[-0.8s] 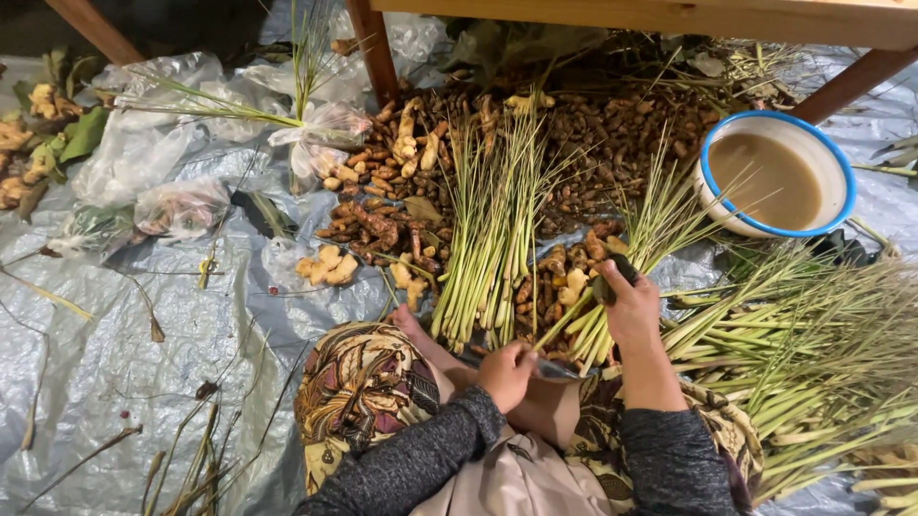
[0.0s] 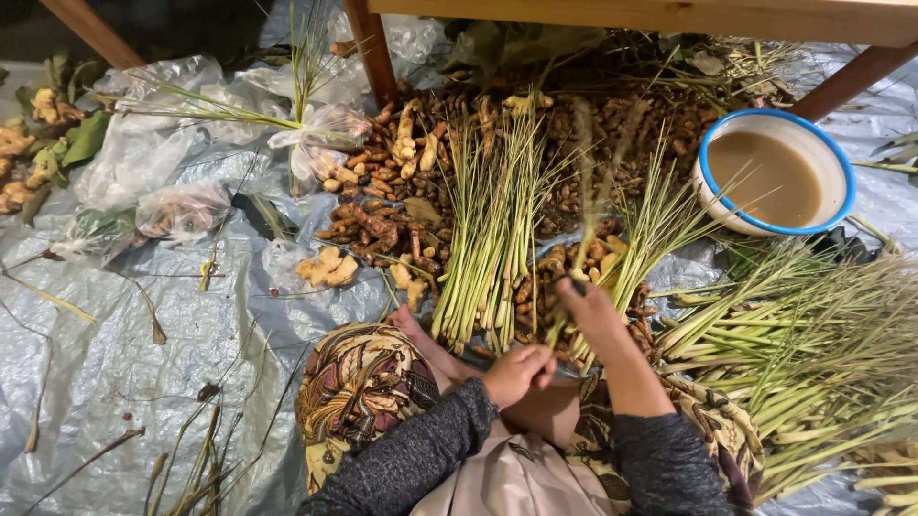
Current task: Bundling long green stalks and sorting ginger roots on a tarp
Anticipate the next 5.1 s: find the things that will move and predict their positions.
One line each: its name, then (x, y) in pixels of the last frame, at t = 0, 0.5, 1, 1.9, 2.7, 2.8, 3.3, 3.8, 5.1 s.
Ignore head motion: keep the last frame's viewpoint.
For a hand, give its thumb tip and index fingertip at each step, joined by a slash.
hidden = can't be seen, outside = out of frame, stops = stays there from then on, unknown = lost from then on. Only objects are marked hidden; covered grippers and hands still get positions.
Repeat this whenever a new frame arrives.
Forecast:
dark green scouring pad: (572, 290) (609, 278) (559, 300) (648, 280) (633, 269) (622, 270) (529, 307) (602, 283) (607, 277)
lemongrass stalk: (581, 258) (592, 294) (569, 251) hidden hidden hidden hidden hidden hidden
lemongrass stalk: hidden hidden hidden hidden hidden (510, 251) (548, 251) (592, 285) (592, 295)
left hand: (546, 350)/(552, 374) (558, 361)/(553, 381) (533, 333)/(546, 362) (533, 324)/(526, 308) (505, 279)/(503, 285) (497, 272)/(511, 276) (518, 328)/(524, 354) (532, 351)/(533, 346) (550, 343)/(540, 358)
right hand: (551, 286)/(554, 298) (608, 264)/(594, 284) (547, 300)/(552, 309) (632, 280)/(652, 283) (654, 257)/(646, 257) (640, 260)/(633, 258) (533, 300)/(530, 306) (604, 261)/(603, 266) (608, 259)/(611, 271)

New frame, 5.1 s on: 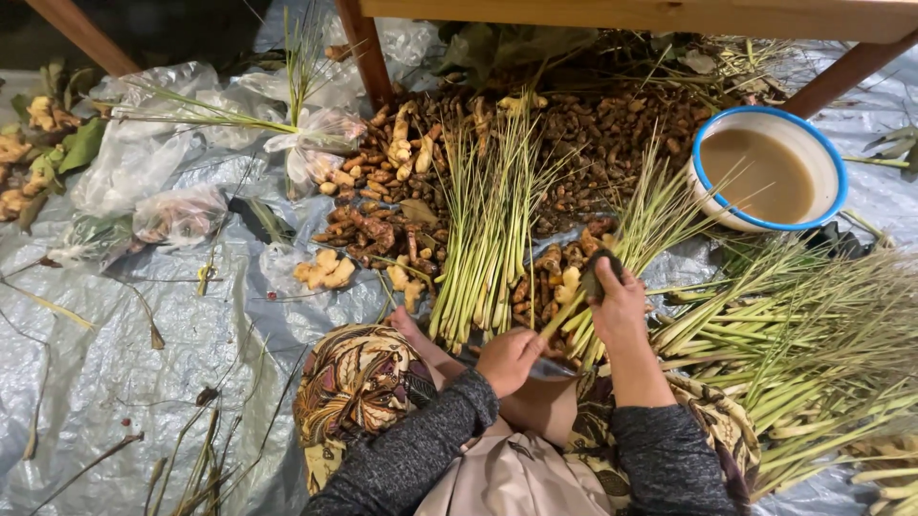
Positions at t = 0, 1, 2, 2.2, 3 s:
dark green scouring pad: (600, 274) (603, 272) (569, 279) (585, 273) (537, 302)
lemongrass stalk: (585, 292) (585, 292) (574, 268) (583, 273) (554, 252)
left hand: (545, 340)/(536, 356) (546, 335)/(539, 369) (531, 321)/(535, 363) (539, 327)/(543, 369) (522, 319)/(515, 344)
right hand: (601, 256)/(603, 268) (601, 259)/(604, 273) (561, 270)/(566, 282) (576, 265)/(581, 277) (524, 302)/(530, 313)

